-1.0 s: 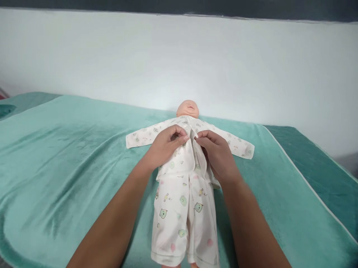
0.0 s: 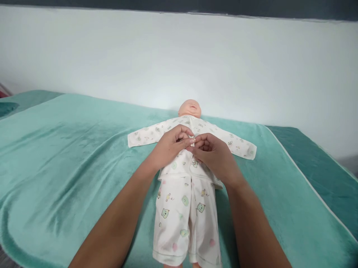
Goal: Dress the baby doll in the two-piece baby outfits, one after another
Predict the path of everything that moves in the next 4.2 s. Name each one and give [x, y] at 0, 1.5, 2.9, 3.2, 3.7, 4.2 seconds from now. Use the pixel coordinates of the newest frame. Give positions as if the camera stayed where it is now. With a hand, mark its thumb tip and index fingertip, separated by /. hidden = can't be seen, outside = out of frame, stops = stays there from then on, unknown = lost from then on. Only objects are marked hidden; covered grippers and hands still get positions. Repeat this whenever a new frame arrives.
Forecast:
left hand: [195, 138]/[193, 136] [181, 133]/[183, 137] [147, 151]/[148, 154] [133, 143]/[134, 132] [124, 143]/[131, 131] [147, 176]/[155, 167]
right hand: [189, 148]/[193, 144] [204, 136]/[205, 138] [215, 156]/[210, 155] [248, 149]/[253, 146] [252, 150]/[254, 145] [214, 177]/[219, 188]

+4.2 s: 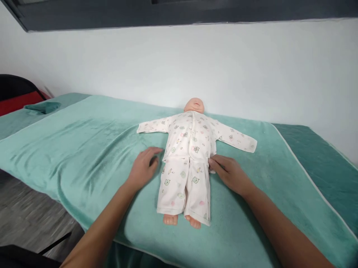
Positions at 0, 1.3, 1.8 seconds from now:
left hand: [155, 159]/[162, 152] [185, 218]/[187, 224] [171, 221]/[176, 210]

